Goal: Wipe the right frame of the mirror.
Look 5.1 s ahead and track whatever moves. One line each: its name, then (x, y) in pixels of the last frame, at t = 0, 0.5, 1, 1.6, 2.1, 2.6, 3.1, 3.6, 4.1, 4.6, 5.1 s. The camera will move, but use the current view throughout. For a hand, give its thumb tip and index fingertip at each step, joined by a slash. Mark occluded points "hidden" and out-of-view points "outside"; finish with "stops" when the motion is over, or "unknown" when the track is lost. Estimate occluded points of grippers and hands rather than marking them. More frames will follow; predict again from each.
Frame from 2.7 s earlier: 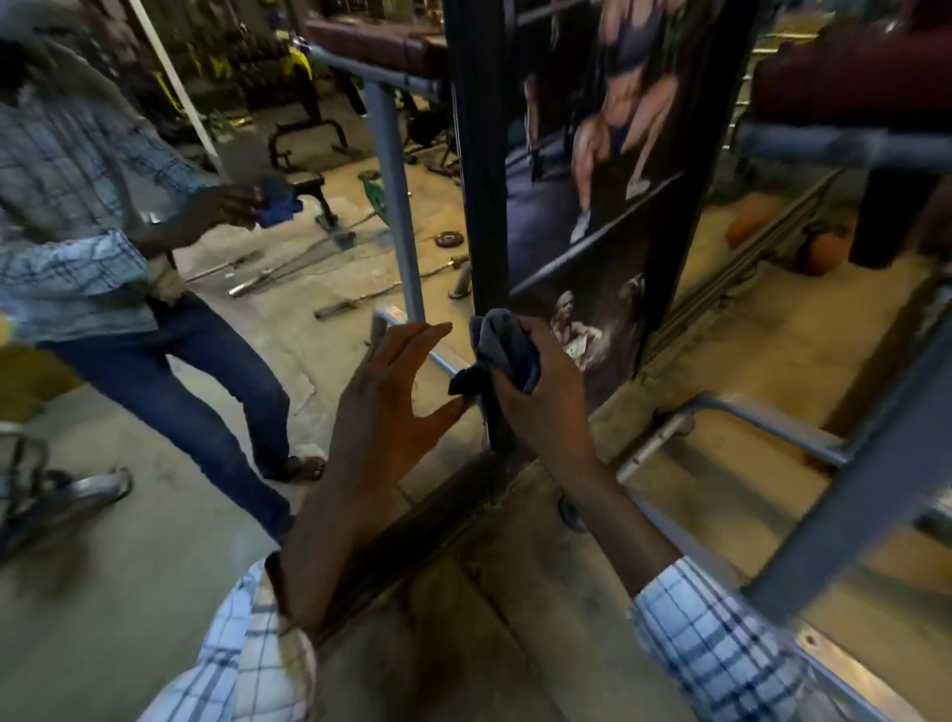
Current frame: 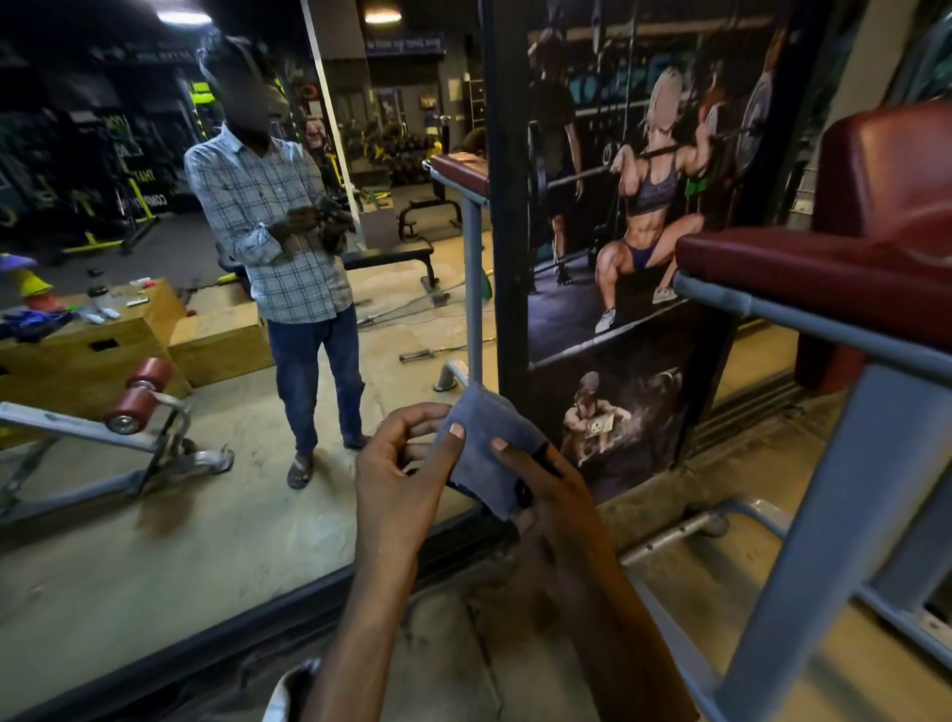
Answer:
blue cleaning cloth: (488, 447) (545, 319) (491, 62) outside outside outside outside outside outside (527, 18) (523, 62)
right hand: (494, 451)/(490, 441) (551, 328)/(554, 313) (495, 65)/(501, 43) outside outside outside outside outside outside (523, 29)/(525, 19) (513, 83)/(521, 57)

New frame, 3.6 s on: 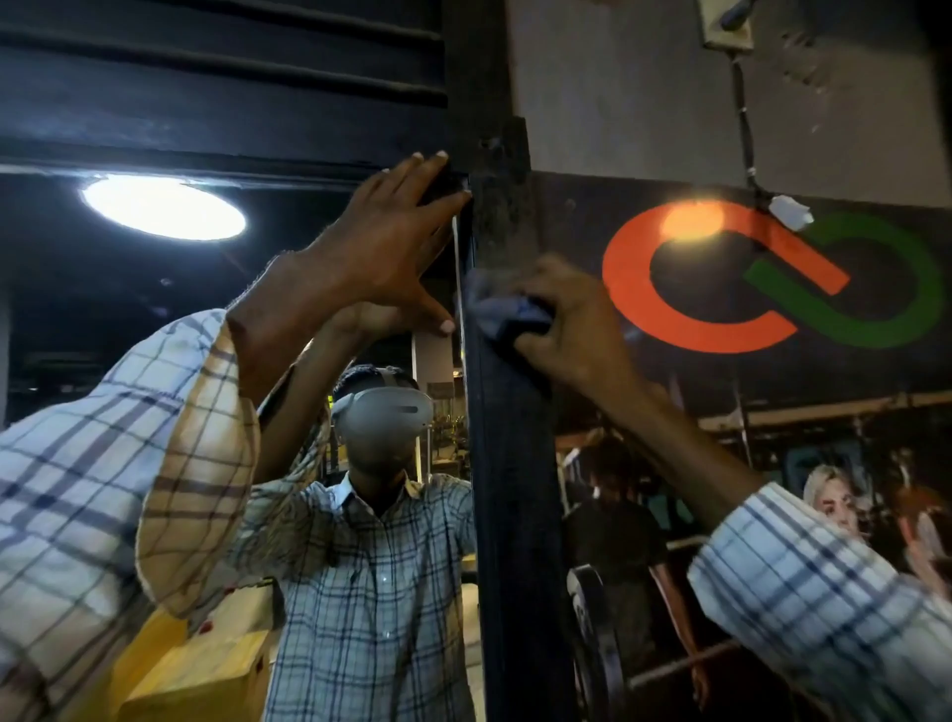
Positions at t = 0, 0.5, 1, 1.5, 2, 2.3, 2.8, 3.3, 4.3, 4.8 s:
blue cleaning cloth: (506, 310) (522, 349) (548, 430) (547, 494) (497, 597) (527, 619) outside outside outside outside
left hand: (455, 325)/(464, 179) (467, 343)/(469, 227) (488, 409)/(488, 291) (470, 467)/(478, 343) (481, 515)/(497, 406) (480, 554)/(500, 441) (498, 635)/(517, 511) (529, 704)/(534, 567) outside outside
right hand: (507, 322)/(506, 310) (518, 371)/(521, 354) (541, 449)/(547, 428) (531, 524)/(540, 488) (495, 626)/(492, 578) (537, 657)/(543, 606) outside/(509, 713) outside outside outside

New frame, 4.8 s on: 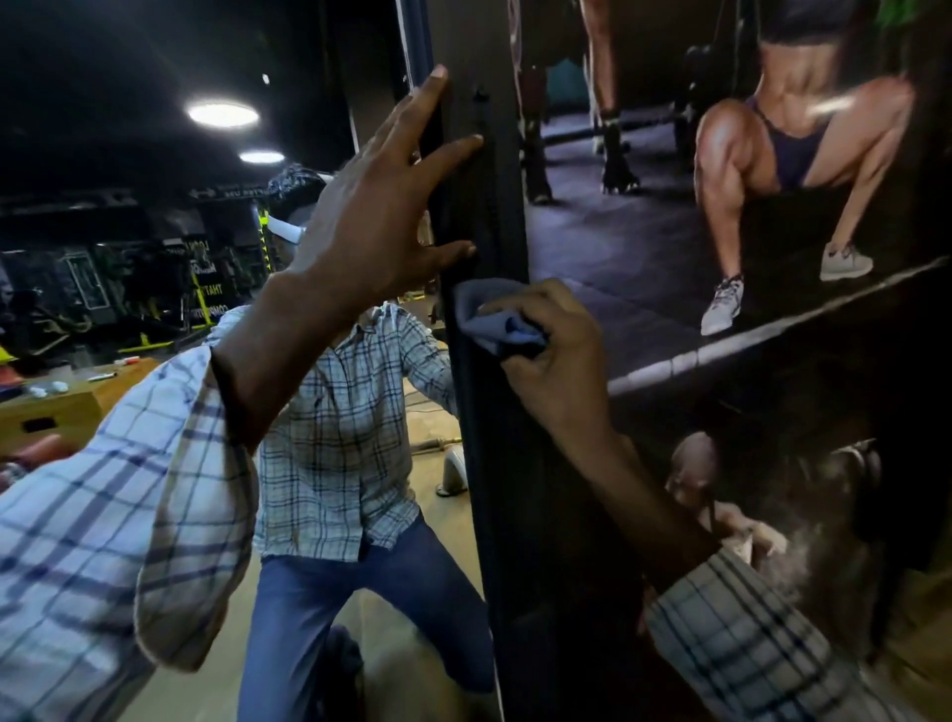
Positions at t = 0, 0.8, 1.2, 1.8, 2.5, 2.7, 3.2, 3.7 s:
blue cleaning cloth: (497, 317) (505, 486) (533, 526) (540, 599) (532, 705) (546, 720) outside outside
left hand: (467, 250)/(469, 135) (490, 408)/(493, 311) (493, 473)/(501, 387) (507, 520)/(502, 434) (517, 610)/(520, 536) (522, 633)/(525, 557) (525, 687)/(526, 609) outside/(536, 659)
right hand: (507, 352)/(490, 311) (521, 506)/(499, 476) (535, 552)/(528, 520) (546, 619)/(536, 590) outside/(525, 698) outside/(537, 713) outside outside

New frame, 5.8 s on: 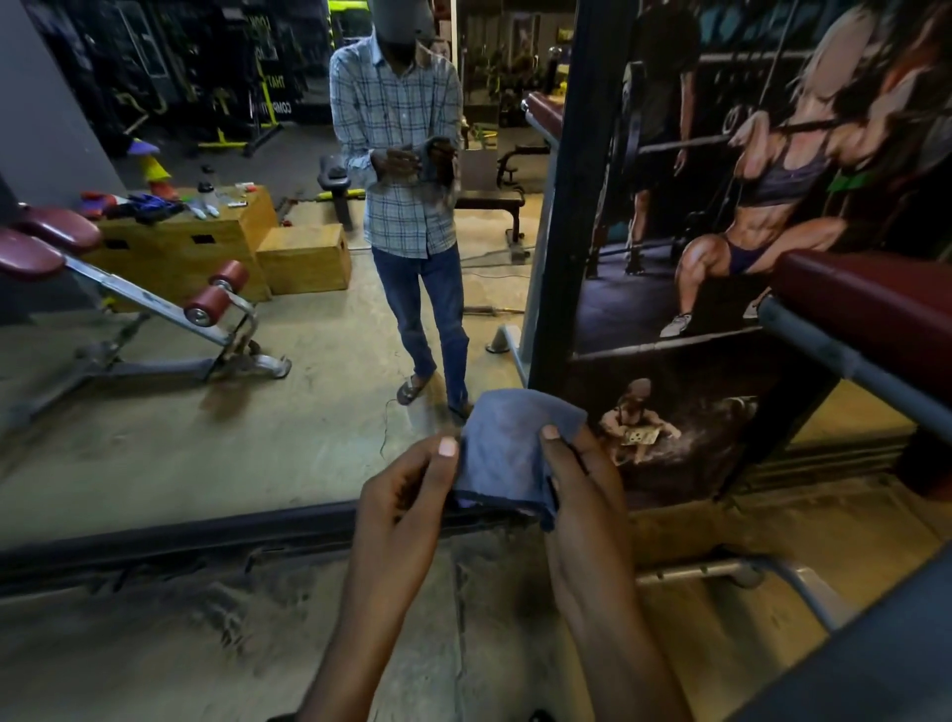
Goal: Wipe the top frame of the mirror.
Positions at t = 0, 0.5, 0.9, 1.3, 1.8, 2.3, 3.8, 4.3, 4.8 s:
blue cleaning cloth: (510, 450) (481, 468) (496, 452) (523, 374) outside outside outside outside outside
right hand: (542, 427)/(528, 424) (496, 468)/(494, 453) unknown

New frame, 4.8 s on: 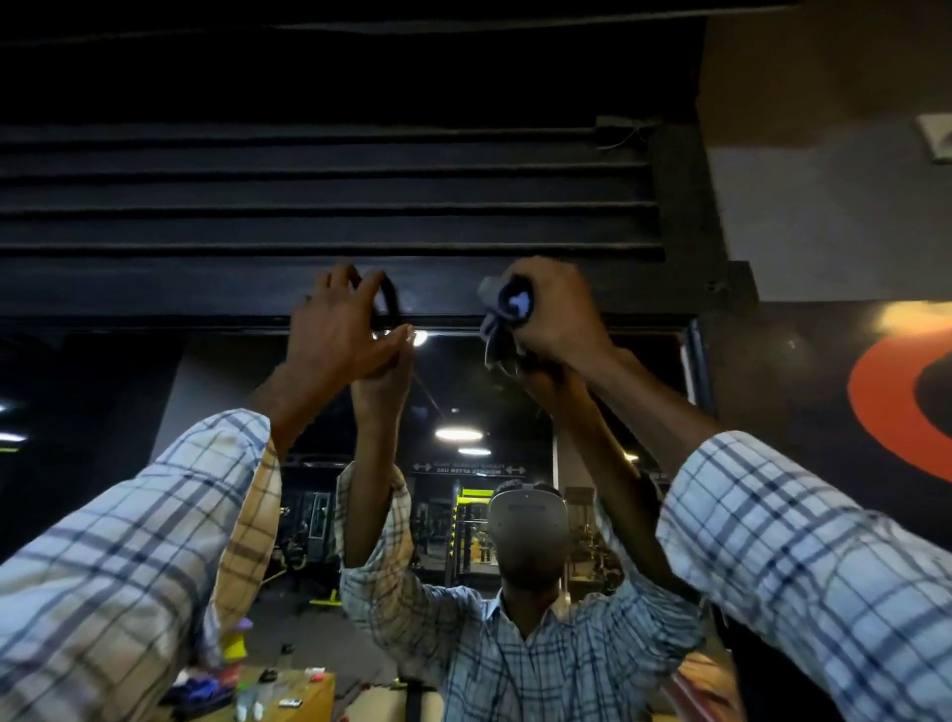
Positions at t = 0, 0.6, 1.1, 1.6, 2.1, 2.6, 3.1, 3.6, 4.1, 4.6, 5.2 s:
blue cleaning cloth: (504, 307) (419, 296) (370, 267) (256, 323) (224, 270) (127, 314) (74, 282) (32, 282) outside outside outside
left hand: (411, 336)/(382, 279) (313, 327)/(291, 274) (230, 326)/(208, 276) (206, 327)/(186, 275) (148, 325)/(129, 279) (80, 326)/(57, 277) (0, 326)/outside outside outside outside outside
right hand: (510, 315)/(510, 294) (419, 303)/(420, 281) (367, 287)/(373, 259) (262, 332)/(249, 304) (220, 283)/(224, 257) (124, 313)/(123, 302) (76, 291)/(63, 267) (32, 294)/(39, 268) outside outside outside

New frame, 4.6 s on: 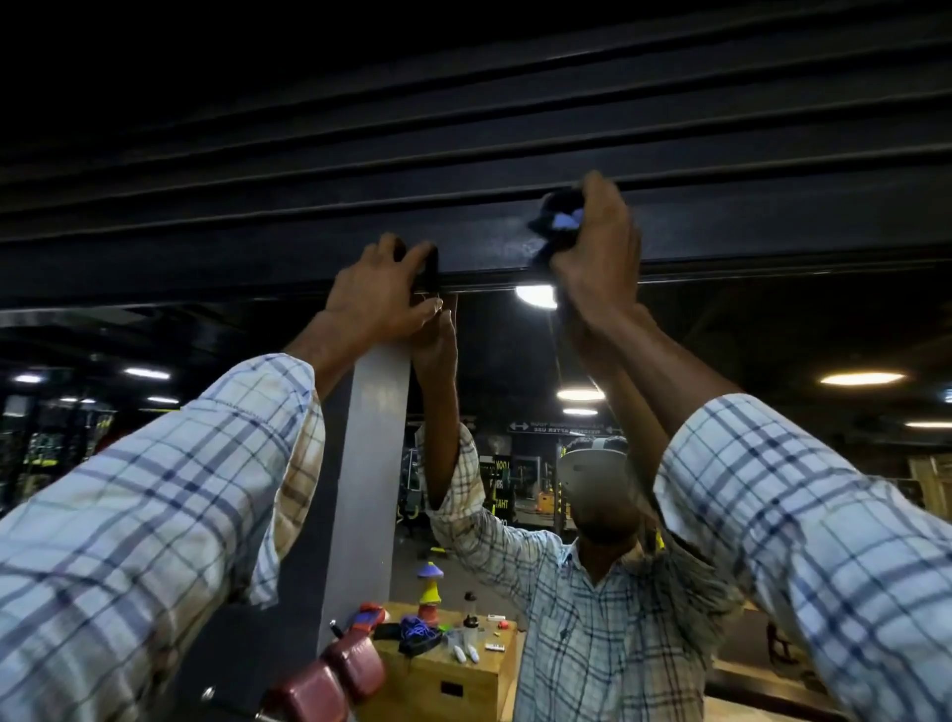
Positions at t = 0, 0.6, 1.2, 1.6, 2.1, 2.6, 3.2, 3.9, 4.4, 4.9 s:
blue cleaning cloth: (558, 226) (461, 243) (378, 279) (351, 264) (299, 241) (219, 294) (191, 274) (125, 288) (110, 272) (49, 302)
left hand: (439, 308)/(428, 239) (384, 285)/(368, 229) (330, 279)/(311, 229) (290, 281)/(272, 234) (222, 298)/(205, 248) (175, 301)/(163, 255) (150, 303)/(138, 257) (101, 304)/(90, 261) (41, 309)/(33, 267) (8, 313)/(5, 273)
right hand: (549, 241)/(565, 214) (462, 235)/(471, 224) (380, 270)/(371, 260) (346, 255)/(359, 242) (293, 246)/(305, 227) (221, 289)/(230, 272) (178, 260)/(204, 248) (125, 296)/(136, 282) (110, 272)/(113, 252) (47, 310)/(48, 286)

